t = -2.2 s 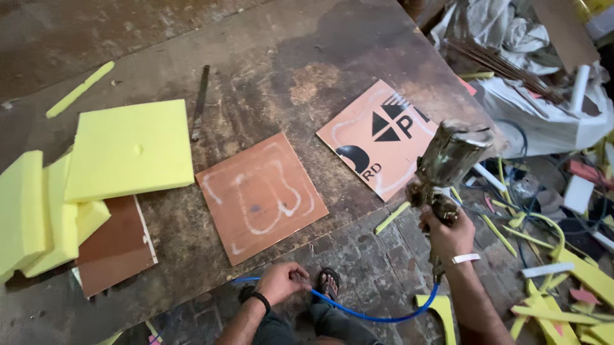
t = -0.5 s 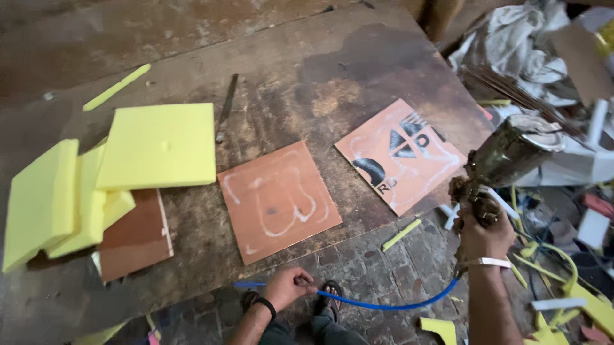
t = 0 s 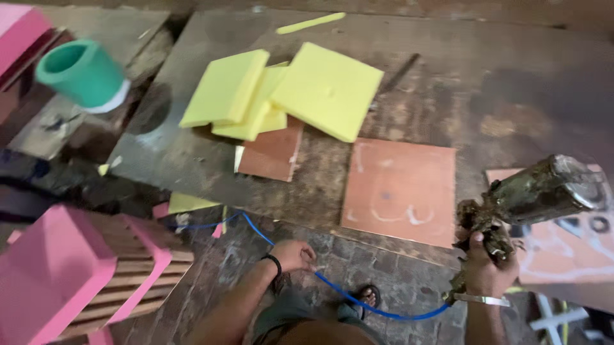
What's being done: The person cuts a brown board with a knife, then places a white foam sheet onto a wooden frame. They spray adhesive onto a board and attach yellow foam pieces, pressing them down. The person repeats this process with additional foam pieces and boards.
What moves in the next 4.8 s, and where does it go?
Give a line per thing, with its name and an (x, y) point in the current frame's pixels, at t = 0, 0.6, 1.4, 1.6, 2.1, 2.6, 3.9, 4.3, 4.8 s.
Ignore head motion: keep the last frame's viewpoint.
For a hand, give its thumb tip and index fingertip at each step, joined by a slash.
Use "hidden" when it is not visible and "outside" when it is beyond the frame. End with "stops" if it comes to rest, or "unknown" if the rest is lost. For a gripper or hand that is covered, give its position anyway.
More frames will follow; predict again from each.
metal spray gun: (516, 204) (269, 128) (109, 124) (112, 119) (138, 116) (136, 116) (115, 119) stops
blue air hose: (343, 294) (165, 242) (105, 210) (121, 200) (143, 200) (137, 197) (109, 211) stops
beveled yellow foam square: (225, 88) (225, 88) (225, 88) (225, 88) (225, 88) (225, 88) (224, 86) (206, 70) (349, 93)
left hand: (311, 271)/(308, 259) (233, 215)/(243, 190) (111, 174)/(110, 165) (94, 159)/(98, 156) (121, 151)/(126, 145) (116, 148)/(125, 144) (190, 114)/(185, 120) (162, 81)/(169, 82) (271, 97)/(286, 103)
right hand: (478, 233)/(489, 224) (241, 159)/(250, 149) (95, 156)/(108, 138) (111, 164)/(123, 157) (157, 171)/(166, 168) (154, 176)/(166, 174) (247, 178)/(252, 179) (302, 188)/(304, 188) (366, 151)/(373, 141)

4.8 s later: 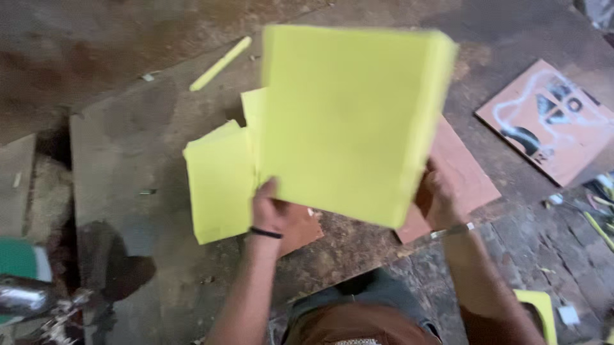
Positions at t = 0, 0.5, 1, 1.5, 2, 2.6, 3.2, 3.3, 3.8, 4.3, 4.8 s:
beveled yellow foam square: (350, 123) (476, 153) (438, 173) (433, 176) (431, 175) (430, 171) (441, 146) (441, 151) (434, 175) (432, 172) (429, 171)
dented yellow foam square: (252, 110) (281, 107) (276, 109) stops
left hand: (274, 175)/(286, 168) (313, 142)/(309, 141) (394, 181)/(380, 180) (390, 184)/(373, 187) (389, 184)/(371, 188) (389, 182)/(373, 185) (399, 169)/(362, 175) (407, 173)/(379, 177) (384, 183)/(371, 184) (381, 182)/(368, 182) (379, 180)/(369, 182)
right hand: (423, 173)/(410, 156) (534, 153)/(529, 138) (479, 150)/(472, 142) (467, 162)/(469, 147) (463, 160)/(469, 147) (464, 159)/(467, 143) (490, 167)/(474, 162) (484, 179)/(468, 175) (478, 156)/(473, 145) (477, 159)/(475, 146) (473, 159)/(470, 146)

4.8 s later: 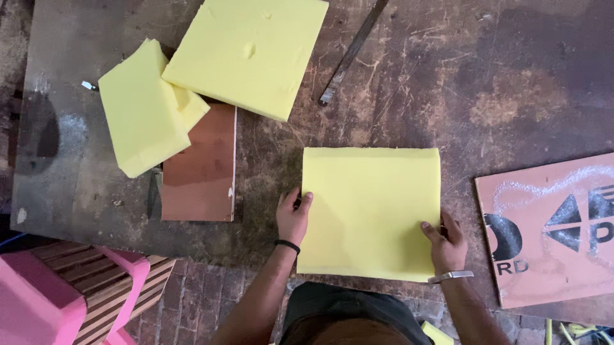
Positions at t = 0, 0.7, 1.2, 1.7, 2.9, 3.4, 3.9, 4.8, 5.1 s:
beveled yellow foam square: (369, 213) (368, 212) (369, 215) (368, 212) (380, 227) (375, 228) (379, 230) (386, 231) (388, 231)
left hand: (309, 196)/(303, 190) (312, 195)/(303, 195) (311, 249)/(296, 244) (310, 251)/(300, 247) (333, 191)/(324, 184) (361, 206)/(357, 172) (399, 208)/(412, 175) (430, 251)/(453, 224) (428, 254)/(451, 236)
right hand: (423, 227)/(434, 210) (419, 225)/(430, 217) (418, 264)/(432, 256) (421, 263)/(430, 264) (422, 255)/(429, 253) (433, 240)/(444, 243) (451, 213)/(457, 229) (424, 275)/(424, 280) (426, 277)/(427, 281)

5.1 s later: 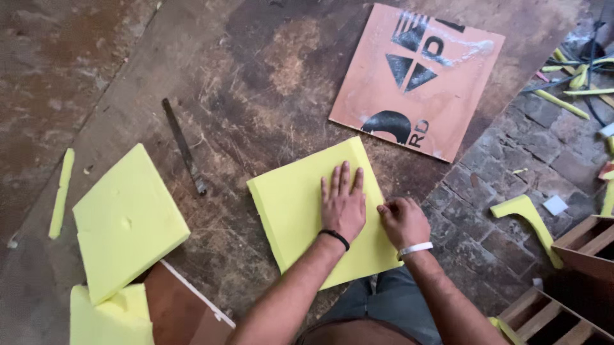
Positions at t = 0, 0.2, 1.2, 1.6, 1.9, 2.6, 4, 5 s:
beveled yellow foam square: (323, 213) (326, 208) (327, 206) (329, 209) (330, 209) (330, 208) (331, 212) (294, 208)
left hand: (362, 194)/(358, 166) (368, 207)/(359, 180) (379, 223)/(378, 198) (383, 220)/(383, 194) (383, 221)/(383, 194) (381, 222)/(381, 195) (287, 173)/(277, 164) (273, 229)/(239, 219)
right hand: (382, 208)/(390, 208) (394, 226)/(402, 227) (391, 229)/(399, 229) (397, 246)/(407, 241) (408, 252)/(421, 249) (405, 254)/(425, 248) (313, 177)/(322, 137) (334, 207)/(346, 175)

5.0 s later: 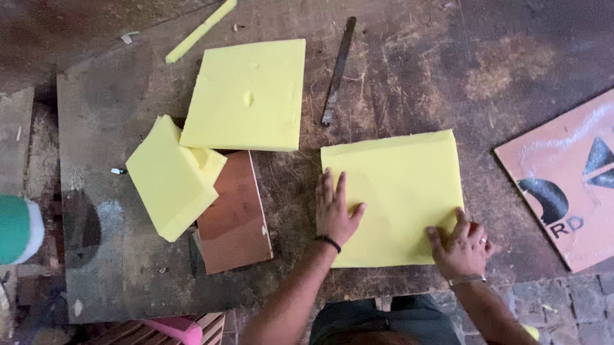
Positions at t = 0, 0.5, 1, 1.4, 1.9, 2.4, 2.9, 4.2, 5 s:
beveled yellow foam square: (393, 201) (398, 203) (393, 205) (390, 200) (393, 204) (417, 230) outside outside hidden
left hand: (364, 205)/(339, 173) (379, 183)/(373, 150) (383, 161)/(387, 137) (372, 198)/(364, 167) (375, 232)/(367, 199) (374, 199)/(358, 205) outside outside (479, 272)/(472, 266)
right hand: (430, 228)/(460, 211) (397, 177)/(419, 139) (389, 169)/(402, 136) (397, 222)/(416, 186) (396, 242)/(418, 214) (476, 276)/(477, 279) outside outside outside

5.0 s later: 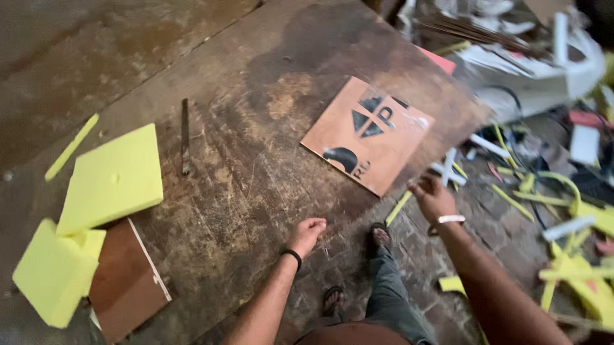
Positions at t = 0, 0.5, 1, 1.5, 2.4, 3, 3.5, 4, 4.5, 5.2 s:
dented yellow foam square: (113, 178) (113, 178) (113, 178) (113, 178) (261, 178) (276, 207) (277, 207) (277, 208) (281, 209) (286, 210)
brown board with black printed logo: (366, 135) (367, 137) (299, 185) (272, 208) (272, 208) hidden hidden hidden hidden hidden
left hand: (322, 224)/(323, 224) (342, 177)/(336, 170) (259, 215)/(254, 209) (170, 207)/(171, 213) (201, 201)/(185, 194) (219, 221)/(217, 223) (221, 223)/(219, 225) (221, 224)/(219, 227) (212, 196)/(200, 185) (215, 203)/(208, 200)
right hand: (411, 184)/(422, 178) (395, 108)/(406, 94) (335, 161)/(335, 143) (294, 189)/(298, 176) (281, 172)/(290, 165) (296, 178)/(302, 168) (299, 180)/(306, 170) (297, 181)/(307, 170) (272, 163)/(268, 144) (305, 162)/(308, 147)

